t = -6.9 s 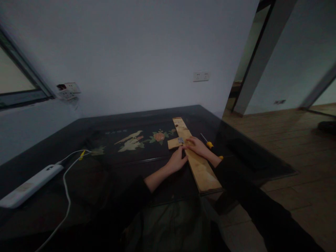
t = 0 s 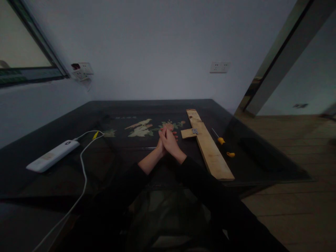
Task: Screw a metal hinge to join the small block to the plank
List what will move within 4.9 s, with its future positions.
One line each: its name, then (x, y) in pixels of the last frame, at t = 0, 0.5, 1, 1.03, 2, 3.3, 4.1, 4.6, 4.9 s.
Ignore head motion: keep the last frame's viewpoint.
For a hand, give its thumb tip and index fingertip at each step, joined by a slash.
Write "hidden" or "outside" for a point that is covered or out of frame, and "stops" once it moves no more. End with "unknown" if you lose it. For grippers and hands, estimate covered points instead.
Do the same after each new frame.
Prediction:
long wooden plank: (206, 143) (206, 143) (206, 143) (206, 143) (207, 146) (184, 161) stops
small wooden block: (188, 133) (188, 133) (188, 133) (188, 133) (188, 133) (166, 143) stops
metal hinge: (195, 131) (195, 131) (195, 131) (195, 131) (195, 131) (173, 141) stops

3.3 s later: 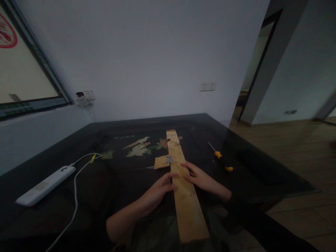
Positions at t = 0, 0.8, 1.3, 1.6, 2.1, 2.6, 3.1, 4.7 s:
left hand: (177, 186)/(179, 176) (165, 155)/(167, 153) (169, 168)/(169, 155) (169, 168)/(169, 156) stops
right hand: (183, 176)/(180, 165) (172, 154)/(168, 153) (170, 164)/(166, 158) (171, 164)/(166, 157) (172, 164)/(169, 158) stops

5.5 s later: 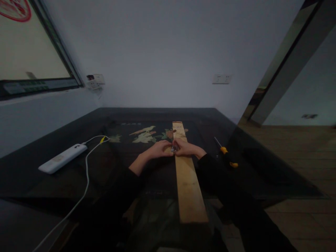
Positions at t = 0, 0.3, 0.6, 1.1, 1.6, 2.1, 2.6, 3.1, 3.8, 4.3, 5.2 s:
left hand: (174, 155)/(175, 147) (173, 156)/(174, 145) (173, 156)/(173, 146) (173, 155)/(174, 148) (173, 152)/(174, 144) (174, 154)/(175, 143) (174, 153)/(176, 139) stops
right hand: (176, 154)/(173, 147) (176, 154)/(172, 146) (175, 153)/(172, 146) (176, 153)/(173, 147) (175, 151)/(173, 145) (174, 145)/(175, 141) (173, 142)/(178, 140) (173, 141)/(177, 145) (174, 140)/(177, 143) (174, 141)/(176, 143) (173, 141)/(175, 145)

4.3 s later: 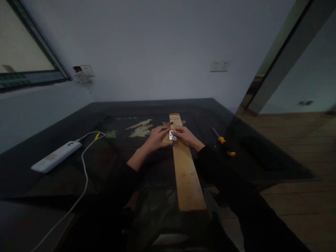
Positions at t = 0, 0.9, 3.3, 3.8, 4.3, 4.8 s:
small wooden block: (166, 139) (166, 139) (119, 136) (120, 133) stops
metal hinge: (173, 136) (173, 137) (175, 135) (177, 137) (179, 142) (178, 147)
left hand: (171, 144)/(172, 130) (169, 143)/(172, 129) (127, 134)/(124, 132) (153, 132)/(155, 132) (180, 144)/(178, 147) (180, 146)/(177, 149)
right hand: (171, 133)/(173, 135) (170, 133)/(172, 137) (172, 130)/(175, 135) (174, 132)/(177, 137) (175, 140)/(180, 144) (176, 141)/(178, 142)

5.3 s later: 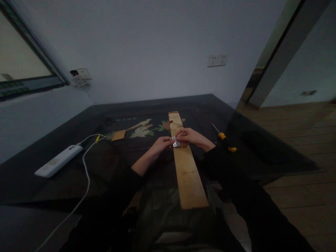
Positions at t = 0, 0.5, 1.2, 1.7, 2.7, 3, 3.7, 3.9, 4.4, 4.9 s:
right hand: (176, 140)/(176, 138) (175, 139)/(175, 137) (177, 142)/(178, 140) (176, 147)/(176, 145) (179, 137)/(177, 136) (175, 141)/(176, 140) (177, 134)/(176, 134) (174, 137)/(175, 137) (172, 141)/(172, 141) (171, 140)/(172, 140)

